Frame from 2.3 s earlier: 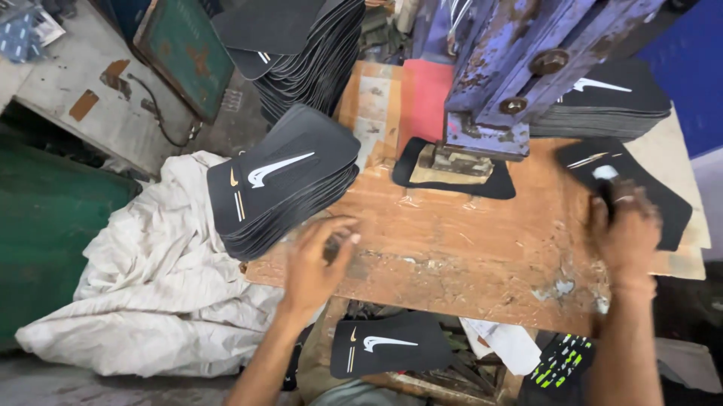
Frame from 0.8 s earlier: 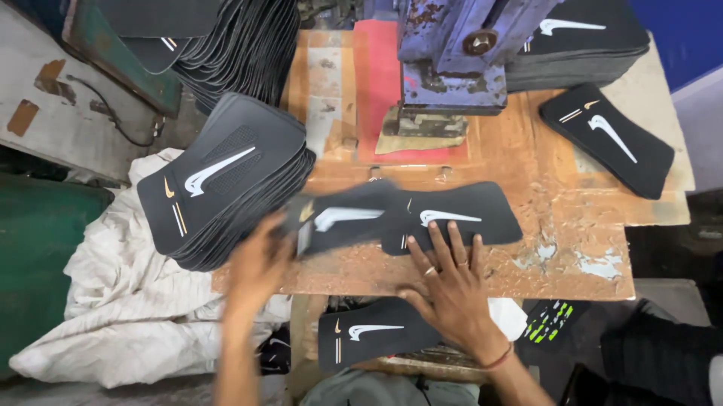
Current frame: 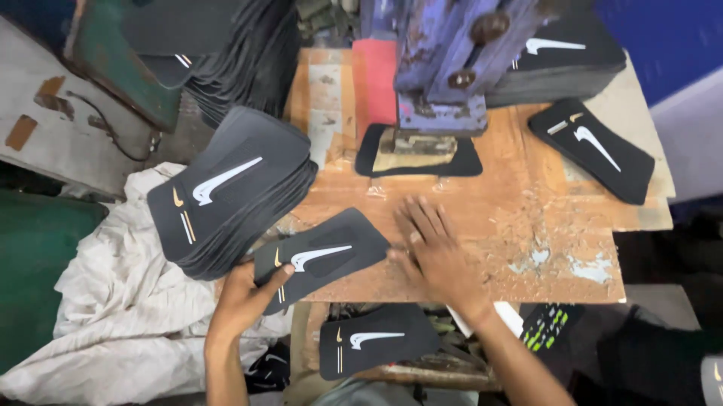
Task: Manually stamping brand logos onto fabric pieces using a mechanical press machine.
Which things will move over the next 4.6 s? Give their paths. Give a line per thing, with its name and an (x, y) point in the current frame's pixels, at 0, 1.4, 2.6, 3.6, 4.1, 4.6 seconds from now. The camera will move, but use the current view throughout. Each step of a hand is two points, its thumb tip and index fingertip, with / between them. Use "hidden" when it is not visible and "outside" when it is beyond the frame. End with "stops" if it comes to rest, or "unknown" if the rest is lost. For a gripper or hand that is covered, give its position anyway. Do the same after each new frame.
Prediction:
black fabric piece with white logo: (322, 256) (211, 170) (211, 170) (211, 170) hidden hidden
black fabric piece with white logo: (419, 158) (419, 158) (424, 149) (334, 271) (214, 168) (214, 168)
black fabric piece with white logo: (594, 148) (443, 223) (428, 226) (415, 154) stops
left hand: (289, 267)/(287, 261) (357, 238)/(353, 224) (364, 153)/(362, 144) (294, 269)/(291, 264) (203, 216)/(144, 169) (475, 384)/(504, 348)
right hand: (390, 252)/(399, 208) (425, 256)/(434, 237) (404, 261)/(414, 239) (392, 249)/(396, 207) (407, 273)/(412, 236) (435, 260)/(436, 228)

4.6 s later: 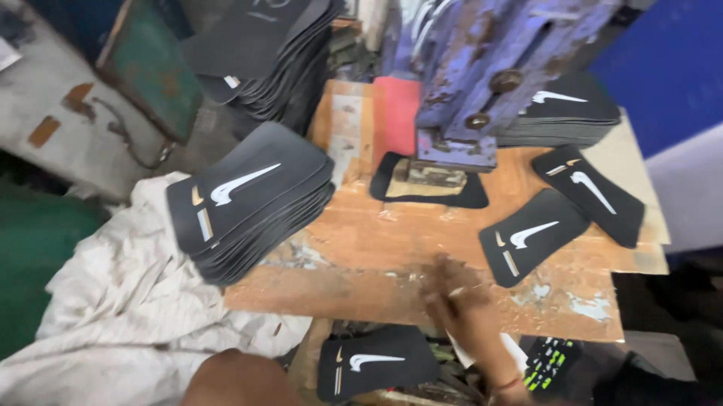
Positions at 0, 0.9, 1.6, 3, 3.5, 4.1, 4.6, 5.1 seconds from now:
black fabric piece with white logo: (429, 186) (429, 186) (436, 179) (347, 260) (260, 170) (261, 179) stops
black fabric piece with white logo: (533, 236) (449, 248) (447, 241) (430, 196) stops
black fabric piece with white logo: (591, 193) (591, 193) (591, 193) hidden hidden (466, 249) (466, 240) (464, 236)
left hand: outside/(516, 376) (358, 258)/(356, 263) (383, 179)/(381, 171) (313, 279)/(305, 270) (205, 193)/(182, 156) (359, 260)/(356, 247) (360, 259)/(358, 249) (368, 229)/(349, 205)
right hand: (442, 289)/(445, 259) (436, 278)/(442, 261) (419, 285)/(431, 256) (419, 294)/(426, 262) unknown

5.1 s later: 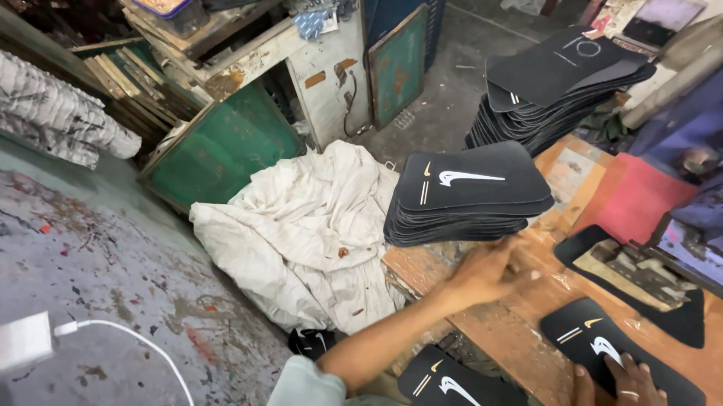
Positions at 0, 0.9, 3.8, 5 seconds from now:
black fabric piece with white logo: (628, 288) (480, 296) (475, 174) (475, 174)
black fabric piece with white logo: (616, 360) (623, 376) (634, 287) (536, 291)
black fabric piece with white logo: hidden outside (653, 379) (648, 399)
left hand: (538, 276)/(528, 246) (424, 291)/(432, 276) unknown
right hand: (584, 375)/(609, 371) (525, 389)/(567, 356) (600, 379)/(633, 377) (543, 395)/(596, 373)

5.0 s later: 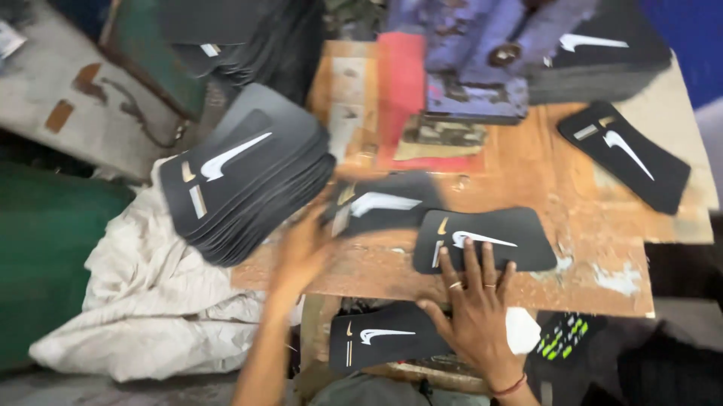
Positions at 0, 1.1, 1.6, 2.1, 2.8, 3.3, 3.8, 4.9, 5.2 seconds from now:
black fabric piece with white logo: (382, 204) (255, 175) (240, 168) stops
black fabric piece with white logo: (486, 240) (437, 158) (437, 158) (437, 158) (437, 158) (437, 158) (379, 204) (347, 244) (339, 252)
black fabric piece with white logo: (625, 156) (625, 156) (625, 156) (601, 181) (467, 238) (464, 228) (474, 228) (431, 159) (431, 159)
left hand: (335, 234)/(330, 206) (221, 210)/(211, 204) (258, 209)/(192, 131) (273, 214)/(227, 157) (370, 234)/(368, 225) (380, 174)/(357, 144) (327, 230)/(325, 208) (313, 259)/(312, 254) (296, 258)/(293, 249)
right hand: (426, 291)/(448, 246) (425, 275)/(430, 237) (503, 225)/(523, 204) (582, 185)/(606, 180) (444, 257)/(459, 229) (442, 255)/(454, 228) (413, 294)/(430, 242) (421, 274)/(429, 238) (422, 272)/(430, 238)

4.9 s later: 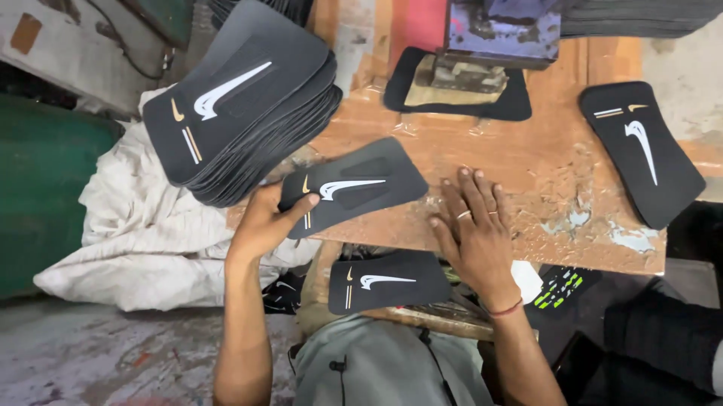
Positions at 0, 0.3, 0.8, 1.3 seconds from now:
black fabric piece with white logo: (354, 187) (346, 195) (227, 85) (227, 85)
black fabric piece with white logo: (642, 152) (642, 152) (642, 152) (526, 189)
left hand: (316, 201)/(315, 197) (298, 200)/(295, 190) (190, 154)/(145, 131) (362, 175)/(357, 160)
right hand: (432, 223)/(445, 185) (434, 221)/(447, 184) (561, 174)/(595, 147) (521, 202)/(536, 183)

